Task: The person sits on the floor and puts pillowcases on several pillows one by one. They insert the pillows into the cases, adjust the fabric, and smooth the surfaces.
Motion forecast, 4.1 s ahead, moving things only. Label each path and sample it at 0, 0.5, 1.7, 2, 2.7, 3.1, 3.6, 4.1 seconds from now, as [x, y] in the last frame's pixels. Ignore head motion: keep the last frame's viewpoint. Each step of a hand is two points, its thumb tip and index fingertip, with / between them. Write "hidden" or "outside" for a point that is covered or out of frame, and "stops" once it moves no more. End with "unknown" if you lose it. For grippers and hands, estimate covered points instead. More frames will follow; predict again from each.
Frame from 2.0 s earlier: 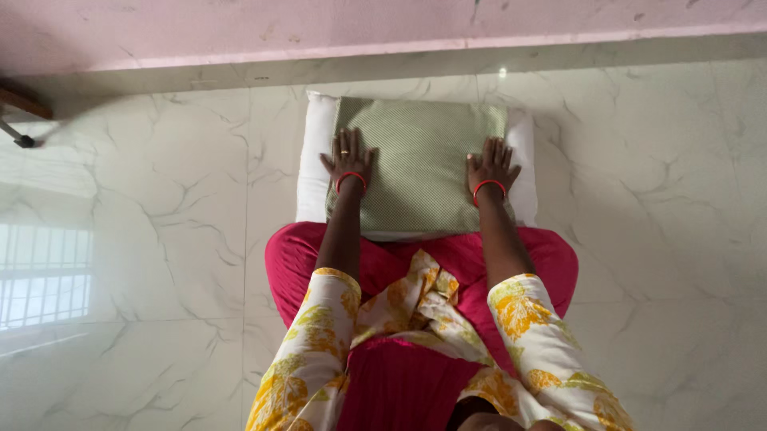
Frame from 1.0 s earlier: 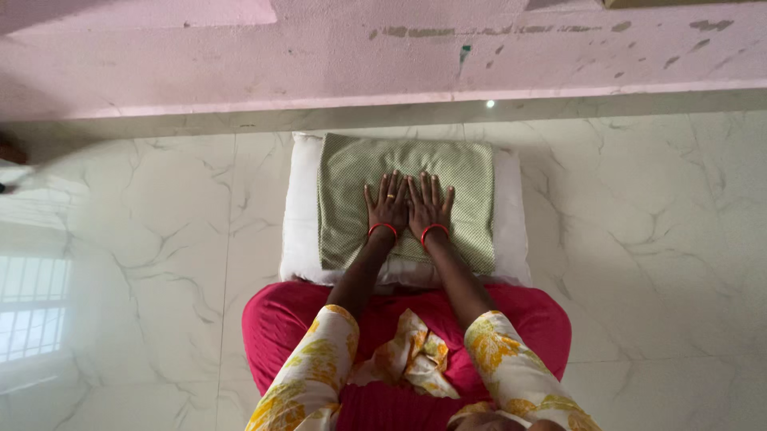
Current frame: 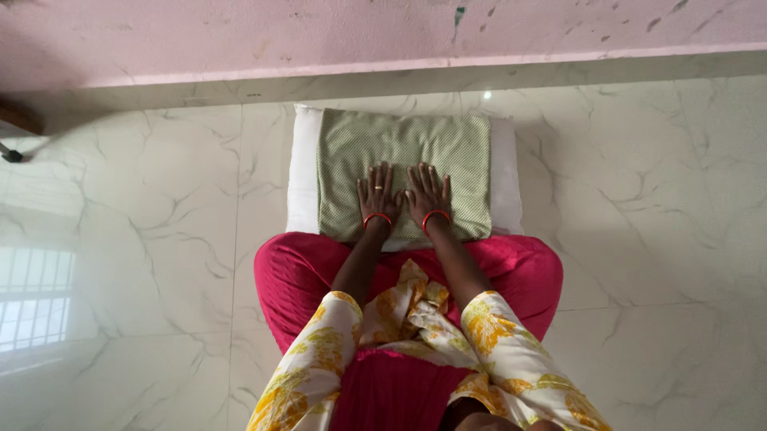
left hand: [397, 191]/[386, 165] [333, 157]/[305, 148] [359, 164]/[339, 146] [382, 166]/[376, 141] [362, 135]/[350, 122] [349, 153]/[336, 134] [362, 180]/[354, 156] [399, 165]/[385, 140]
right hand: [409, 192]/[414, 167] [479, 155]/[504, 141] [450, 167]/[469, 149] [433, 159]/[445, 136] [452, 139]/[462, 127] [464, 160]/[478, 143] [454, 182]/[472, 150] [422, 166]/[435, 145]

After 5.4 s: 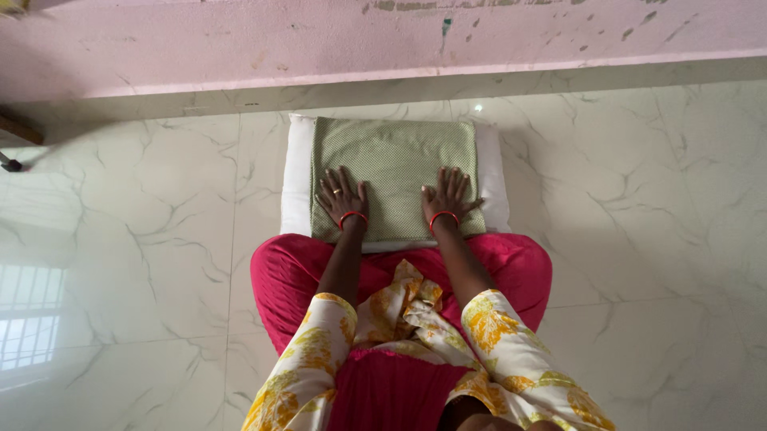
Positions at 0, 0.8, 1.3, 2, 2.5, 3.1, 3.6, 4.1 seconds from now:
left hand: [361, 178]/[336, 162] [320, 214]/[308, 208] [407, 171]/[406, 145] [405, 157]/[401, 133] [387, 174]/[375, 150] [336, 170]/[305, 159] [403, 187]/[396, 162] [396, 189]/[392, 162]
right hand: [425, 188]/[445, 168] [472, 210]/[485, 213] [423, 160]/[433, 140] [414, 157]/[418, 137] [417, 178]/[424, 156] [404, 220]/[423, 177] [394, 219]/[406, 189] [405, 223]/[404, 182]

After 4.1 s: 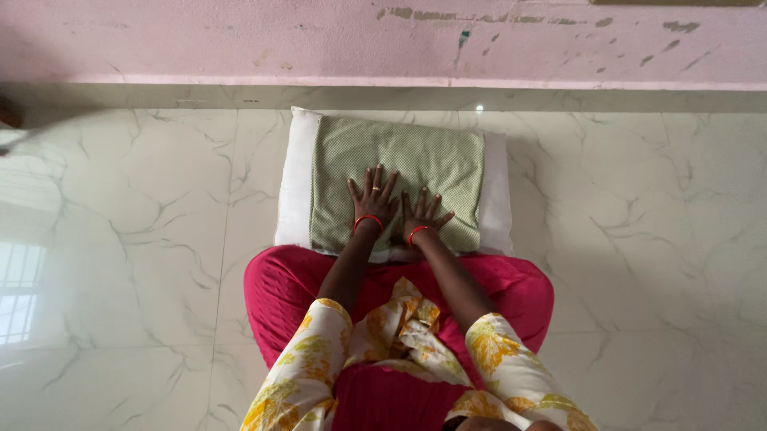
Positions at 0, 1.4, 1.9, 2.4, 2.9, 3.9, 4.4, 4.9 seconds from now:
green checked pillowcase: [397, 186] [399, 181] [378, 179] [393, 179] stops
wide white pillow: [394, 189] [398, 187] [377, 184] [393, 185] stops
left hand: [397, 199]/[395, 171] [331, 179]/[311, 186] [296, 168]/[287, 182] [332, 180]/[301, 162] [382, 191]/[368, 163] [404, 207]/[396, 175] [403, 206]/[401, 178] [380, 188]/[366, 162]
right hand: [403, 234]/[405, 191] [454, 191]/[480, 185] [456, 194]/[488, 195] [439, 192]/[464, 173] [420, 193]/[443, 172] [410, 207]/[422, 178] [405, 201]/[410, 176] [425, 189]/[438, 166]

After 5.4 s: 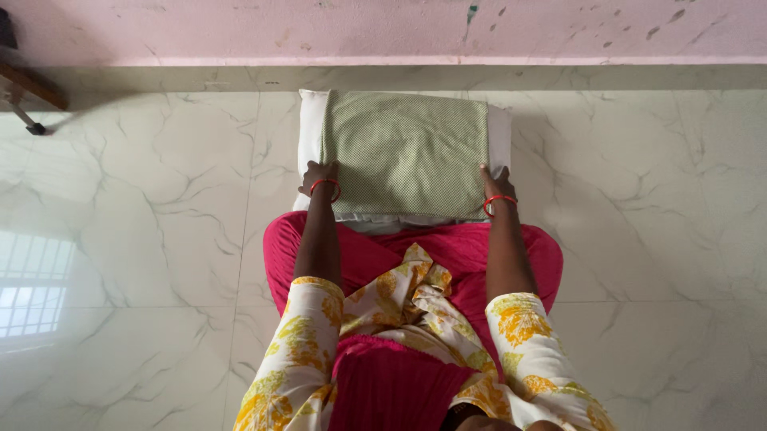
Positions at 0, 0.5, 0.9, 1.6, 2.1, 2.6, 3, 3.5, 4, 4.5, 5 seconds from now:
left hand: [332, 161]/[319, 169] [333, 168]/[319, 158] [419, 168]/[418, 141] [384, 123]/[372, 115] [382, 147]/[365, 128] [401, 171]/[398, 146] [407, 174]/[409, 149] [409, 178]/[409, 150] [356, 163]/[330, 150] [327, 157]/[302, 164] [329, 151]/[308, 164]
right hand: [484, 166]/[507, 168] [481, 176]/[495, 167] [419, 160]/[423, 140] [456, 136]/[468, 121] [468, 159]/[488, 148] [436, 164]/[456, 141] [417, 170]/[428, 147] [417, 171]/[429, 147] [458, 171]/[483, 162] [477, 168]/[502, 170] [476, 160]/[503, 160]

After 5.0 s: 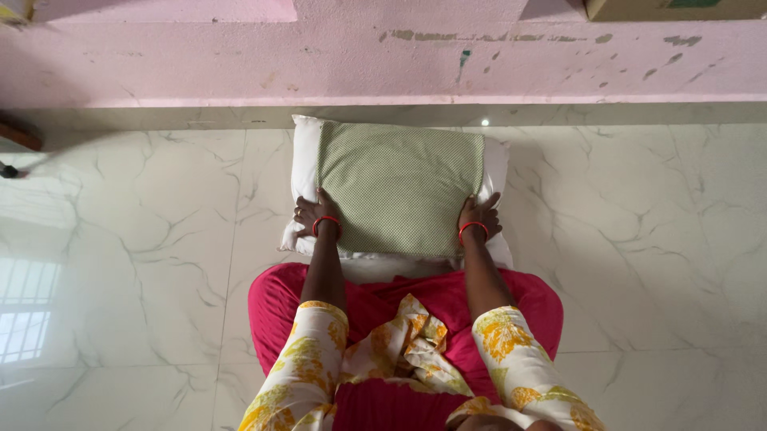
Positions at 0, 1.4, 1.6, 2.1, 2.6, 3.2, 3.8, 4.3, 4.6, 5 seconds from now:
green checked pillowcase: [400, 189] [395, 212] [399, 208] [395, 204] [353, 191] [146, 302] outside stops
wide white pillow: [398, 194] [393, 213] [398, 210] [391, 206] [353, 194] [161, 301] [136, 364] outside stops
blue patterned pillowcase: hidden hidden outside outside outside [679, 420] [581, 275] [433, 213] [432, 206] [439, 211]
left hand: [320, 188]/[299, 200] [355, 164]/[336, 148] [325, 178]/[291, 179] [306, 182]/[277, 186] [258, 186]/[229, 195] [133, 358]/[110, 393] [119, 327]/[91, 343] [384, 232]/[375, 207] [353, 197]/[332, 187] [345, 190]/[340, 196]
right hand: [472, 195]/[501, 194] [439, 169]/[452, 154] [466, 182]/[485, 170] [606, 311]/[669, 310] [569, 358]/[634, 369] [614, 360]/[622, 366] [567, 278]/[574, 278] [462, 244]/[473, 235] [410, 248]/[455, 225] [461, 233]/[479, 211]

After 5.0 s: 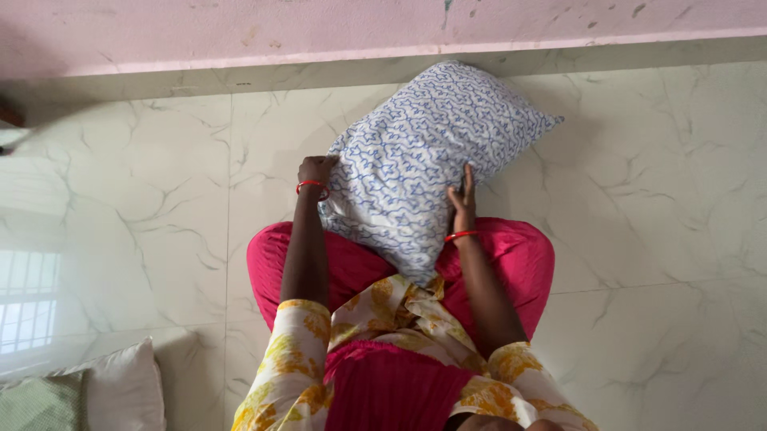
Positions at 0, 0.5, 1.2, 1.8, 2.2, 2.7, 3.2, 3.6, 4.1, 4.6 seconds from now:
blue patterned pillowcase: [425, 162] [402, 191] [414, 194] [421, 193] [408, 187] [401, 179] [397, 163] [394, 156] [387, 153] [385, 158]
white pillow insert: hidden [403, 250] [475, 249] [464, 256] [469, 256] [488, 240] [385, 236] [372, 239] [383, 235] [391, 249]
left hand: [335, 157]/[330, 164] [346, 210]/[336, 232] [459, 256]/[462, 244] [451, 295]/[462, 286] [410, 315]/[405, 308] [354, 260]/[346, 270] [309, 206]/[306, 211] [329, 192]/[321, 191] [334, 190]/[332, 181] [337, 205]/[330, 207]
right hand: [451, 190]/[468, 169] [550, 219]/[532, 198] [463, 290]/[474, 288] [525, 241]/[525, 235] [393, 297]/[387, 279] [404, 254]/[411, 251] [415, 256]/[424, 254] [397, 268]/[403, 264] [375, 279]/[375, 274] [452, 257]/[478, 257]

